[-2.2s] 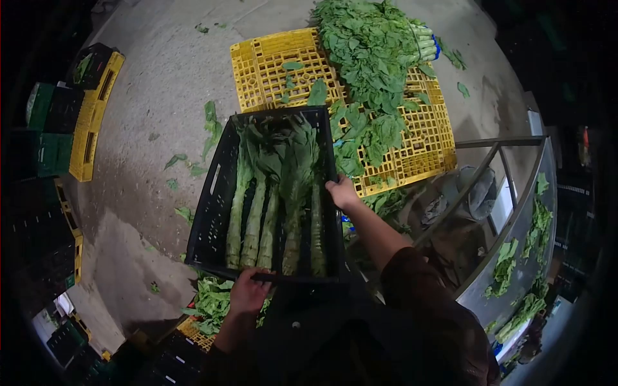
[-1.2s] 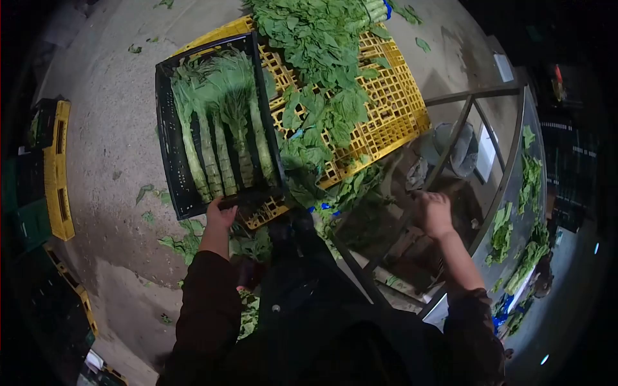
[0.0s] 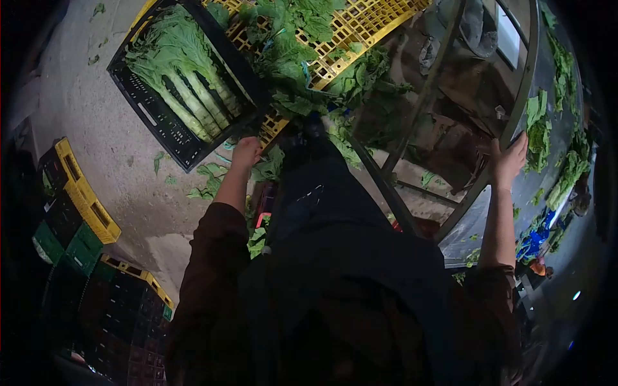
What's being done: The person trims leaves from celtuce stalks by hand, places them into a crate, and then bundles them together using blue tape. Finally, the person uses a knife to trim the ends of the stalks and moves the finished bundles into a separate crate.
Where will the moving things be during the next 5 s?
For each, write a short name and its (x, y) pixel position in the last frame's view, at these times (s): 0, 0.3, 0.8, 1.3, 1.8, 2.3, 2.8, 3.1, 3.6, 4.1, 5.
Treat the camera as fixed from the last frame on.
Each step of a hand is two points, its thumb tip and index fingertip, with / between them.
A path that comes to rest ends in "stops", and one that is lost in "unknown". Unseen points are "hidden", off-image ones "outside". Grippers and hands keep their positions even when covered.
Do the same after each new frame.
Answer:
left hand: (257, 140)/(258, 139) (271, 141)/(272, 141) (327, 135)/(323, 127) (464, 124)/(448, 111) outside unknown
right hand: (497, 138)/(525, 132) (497, 138)/(525, 131) (495, 140)/(526, 133) (498, 144)/(527, 136) (538, 49)/(560, 53) (531, 44)/(546, 33) (536, 53)/(549, 44) (538, 65)/(552, 59) (539, 65)/(551, 54) (540, 61)/(549, 46) (535, 44)/(548, 38)

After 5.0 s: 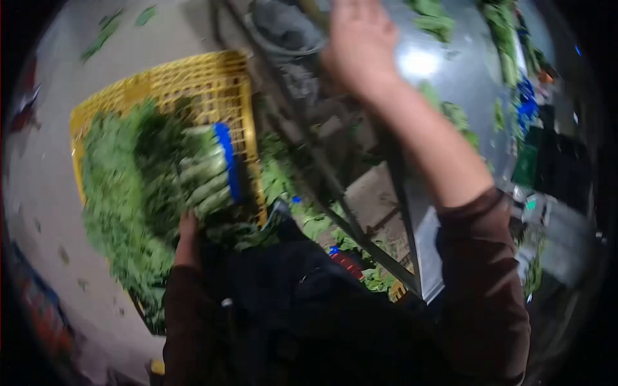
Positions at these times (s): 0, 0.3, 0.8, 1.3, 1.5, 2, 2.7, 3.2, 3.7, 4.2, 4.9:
large celtuce bundle with blue tape: (159, 183) (151, 177) (163, 217) stops
knife: hidden hidden (516, 148) (516, 148) (516, 148) (513, 141) (499, 154) (351, 196) (220, 197) (195, 204) (185, 204)
left hand: (192, 211)/(192, 209) (198, 177)/(193, 172) (456, 171)/(465, 138) (428, 172)/(449, 144) (428, 172)/(444, 142) (420, 174)/(426, 144) (448, 174)/(461, 143) (332, 230)/(325, 215) (200, 226)/(197, 223) (191, 220)/(179, 216) (188, 213)/(188, 213)
right hand: (343, 38)/outside (333, 26)/outside (502, 151)/(508, 145) (507, 170)/(513, 170) (509, 160)/(518, 159) (509, 148)/(517, 147) (498, 171)/(493, 168) (383, 245)/(359, 198) (224, 201)/(235, 198) (197, 208)/(206, 201) (191, 207)/(197, 200)

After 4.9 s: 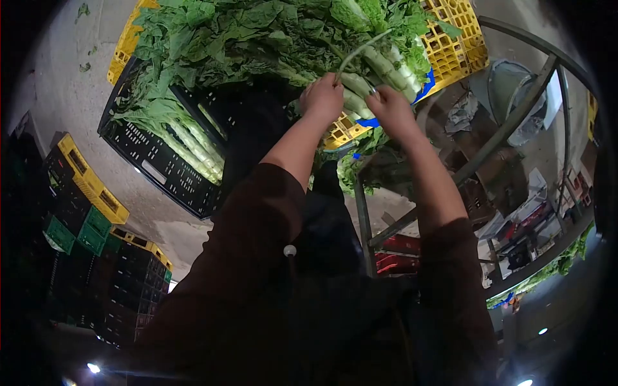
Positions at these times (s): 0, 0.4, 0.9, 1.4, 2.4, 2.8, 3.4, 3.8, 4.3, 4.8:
knife: (367, 86) (436, 64) (363, 93) (371, 96) (411, 152) (410, 141) (471, 191) (489, 312) hidden hidden
left hand: (341, 86)/(334, 81) (339, 96)/(335, 94) (337, 86)/(335, 88) (338, 88)/(332, 87) (384, 139)/(376, 123) (394, 140)/(385, 125) (398, 132)/(390, 114) (405, 131)/(397, 114) (405, 138)/(397, 120) (385, 124)/(376, 111)
right hand: (370, 100)/(377, 100) (421, 93)/(424, 102) (365, 107)/(373, 106) (371, 113)/(375, 117) (411, 164)/(419, 157) (413, 155)/(418, 151) (462, 229)/(478, 217) (485, 313)/(487, 313) (523, 302)/(531, 299) (392, 97)/(414, 70)

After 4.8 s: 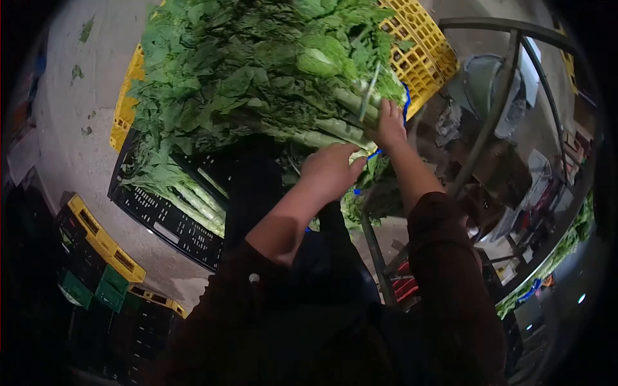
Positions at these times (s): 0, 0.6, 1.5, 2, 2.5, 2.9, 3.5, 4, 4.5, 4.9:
knife: hidden hidden hidden hidden hidden (510, 339) (511, 322) (508, 320) hidden hidden
bunch of leafy celtuce stalks: hidden (305, 103) (314, 94) (441, 201) (546, 311) (521, 312) (517, 290) stops
left hand: (363, 161)/(355, 150) (353, 126)/(347, 123) (326, 117)/(341, 116) (440, 307)/(446, 278) (490, 365)/(497, 350) (481, 346)/(477, 336) (479, 326)/(490, 323) (481, 327)/(492, 324) (477, 327)/(482, 324) (384, 224)/(381, 219)
right hand: (372, 130)/(387, 98) (373, 131)/(387, 98) (356, 192)/(384, 137) (416, 335)/(477, 294) (459, 370)/(486, 352) (464, 358)/(470, 341) (506, 311)/(501, 309) (502, 309)/(493, 310) (549, 326)/(554, 310) (447, 173)/(447, 155)

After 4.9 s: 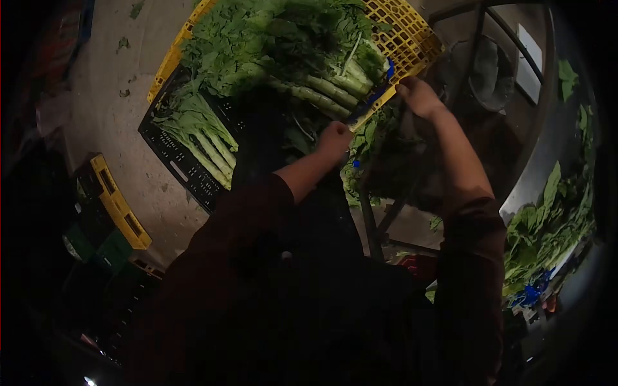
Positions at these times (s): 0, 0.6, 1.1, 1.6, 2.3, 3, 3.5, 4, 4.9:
bunch of leafy celtuce stalks: (304, 82) (299, 82) (301, 75) (279, 56) (552, 198) (530, 269) (528, 251) stops
left hand: (352, 134)/(350, 132) (317, 93)/(315, 102) (317, 77)/(322, 85) (301, 89)/(317, 90) (504, 289)/(502, 260) (498, 295)/(489, 285) (407, 187)/(401, 191) (314, 107)/(314, 114) (309, 82)/(319, 87)
right hand: (398, 87)/(402, 81) (344, 84)/(360, 76) (339, 83)/(351, 73) (331, 114)/(350, 86) (465, 309)/(500, 275) (466, 306)/(488, 304) (491, 297)/(506, 292) (368, 115)/(375, 111) (352, 81)/(354, 90)

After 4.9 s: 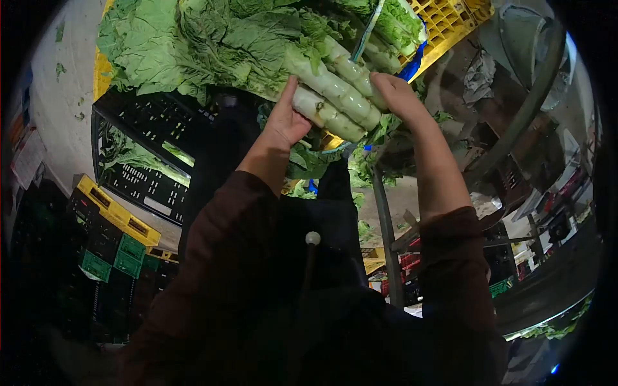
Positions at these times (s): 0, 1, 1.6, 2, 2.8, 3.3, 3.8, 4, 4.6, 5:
bunch of leafy celtuce stalks: (285, 68) hidden (527, 368) (536, 345) (556, 306) hidden hidden hidden hidden hidden
bunch of leafy celtuce stalks: hidden hidden hidden hidden hidden (269, 53) (269, 53) (276, 50) (247, 39) (176, 108)
right hand: (371, 71)/(369, 77) outside (499, 366)/(510, 359) (495, 344)/(510, 349) (498, 329)/(514, 333) (427, 231)/(448, 188) (384, 57)/(384, 66) (369, 61)/(374, 67) (328, 93)/(342, 66) (335, 272)/(366, 184)

